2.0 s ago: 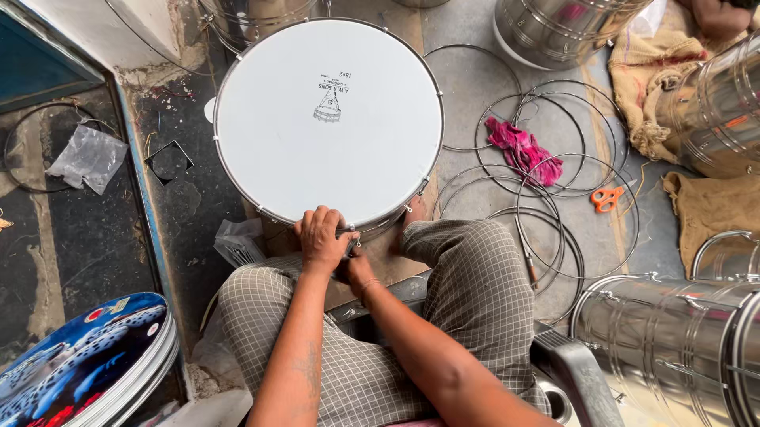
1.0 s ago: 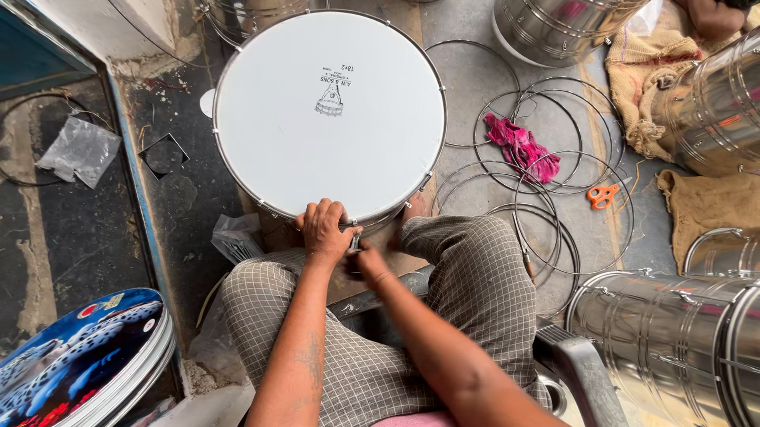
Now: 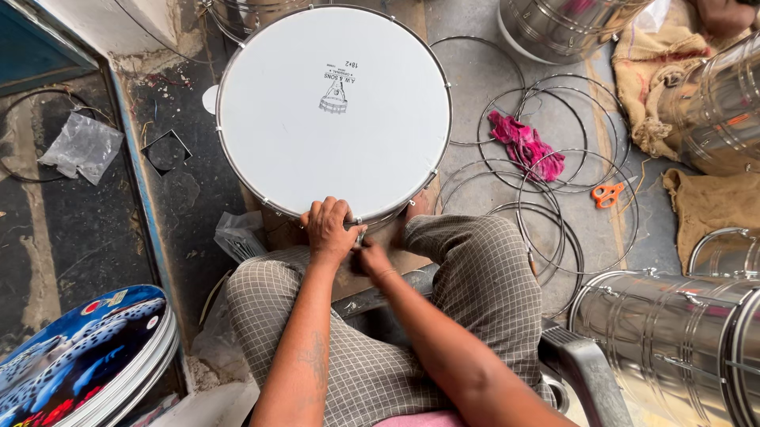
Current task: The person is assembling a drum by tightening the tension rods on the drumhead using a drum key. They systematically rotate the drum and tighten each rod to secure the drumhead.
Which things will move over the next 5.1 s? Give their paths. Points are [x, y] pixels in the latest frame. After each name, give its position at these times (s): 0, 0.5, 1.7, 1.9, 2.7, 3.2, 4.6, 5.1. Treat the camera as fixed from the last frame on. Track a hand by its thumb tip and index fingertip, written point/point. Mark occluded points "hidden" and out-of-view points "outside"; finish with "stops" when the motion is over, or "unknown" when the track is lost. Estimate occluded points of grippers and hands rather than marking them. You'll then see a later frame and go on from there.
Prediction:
steel drum with white printed drumhead: [334, 116] [333, 121] [339, 130] [337, 130] [340, 143] [342, 150] [339, 130] [323, 134]
metal drum key: [359, 243] [371, 252] [359, 251] [364, 256] [383, 278] [379, 302] [389, 291] [396, 281]
left hand: [365, 229]/[348, 219] [367, 231]/[350, 221] [370, 234]/[353, 224] [371, 235]/[353, 225] [384, 240]/[383, 199] [386, 248]/[367, 202] [427, 209]/[425, 159] [367, 218]/[389, 196]
right hand: [352, 249]/[350, 245] [367, 259]/[365, 265] [349, 261]/[346, 259] [345, 248]/[341, 241] [393, 296]/[389, 294] [388, 313]/[390, 310] [390, 305]/[390, 298] [404, 294]/[404, 285]

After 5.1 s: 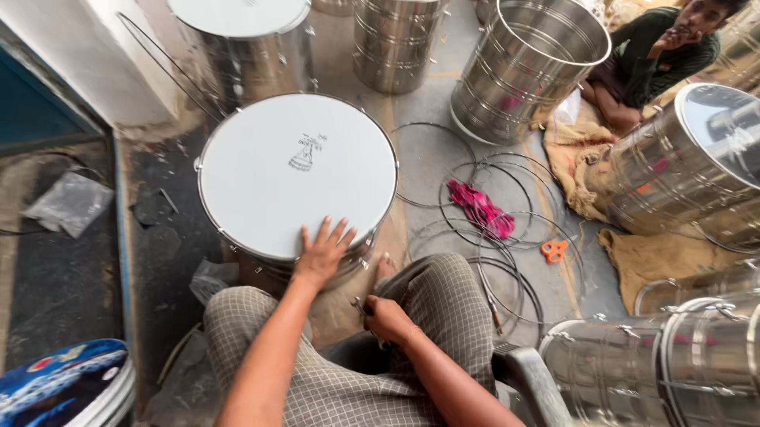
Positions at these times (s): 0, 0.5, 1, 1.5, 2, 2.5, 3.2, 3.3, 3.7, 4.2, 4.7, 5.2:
steel drum with white printed drumhead: [297, 179] [286, 178] [291, 172] [292, 167] [290, 171] [291, 165] [290, 168] stops
metal drum key: [360, 308] [352, 284] [347, 276] [355, 279] [361, 282] hidden hidden hidden hidden hidden hidden hidden
left hand: [334, 252]/[353, 232] [354, 254]/[341, 238] [350, 246]/[336, 240] [344, 248]/[331, 245] [346, 251]/[332, 242] stops
right hand: [367, 321]/[367, 313] [346, 292]/[351, 289] [334, 282]/[336, 277] [332, 282]/[330, 272] [355, 287]/[354, 289] [335, 276]/[332, 273] [334, 276]/[332, 273] [331, 271]/[328, 268] [363, 266]/[366, 262] [335, 274]/[331, 276] [328, 274]/[326, 278] [360, 270]/[366, 267]

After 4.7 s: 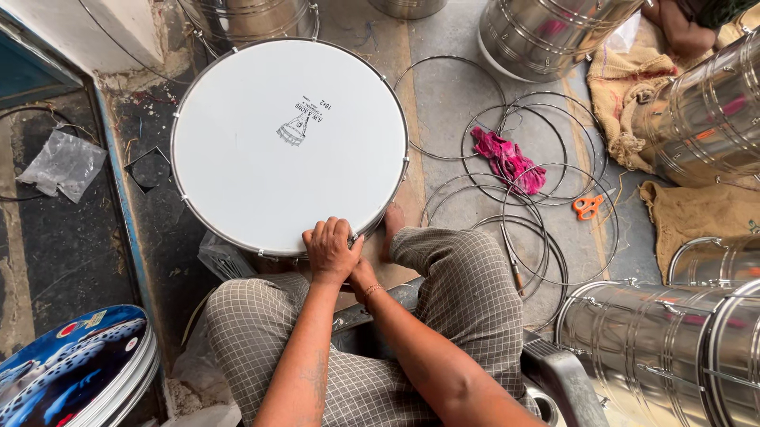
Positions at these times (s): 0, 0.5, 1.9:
right hand: [340, 256]/[338, 258] [375, 246]/[381, 241] [379, 239]/[383, 218]

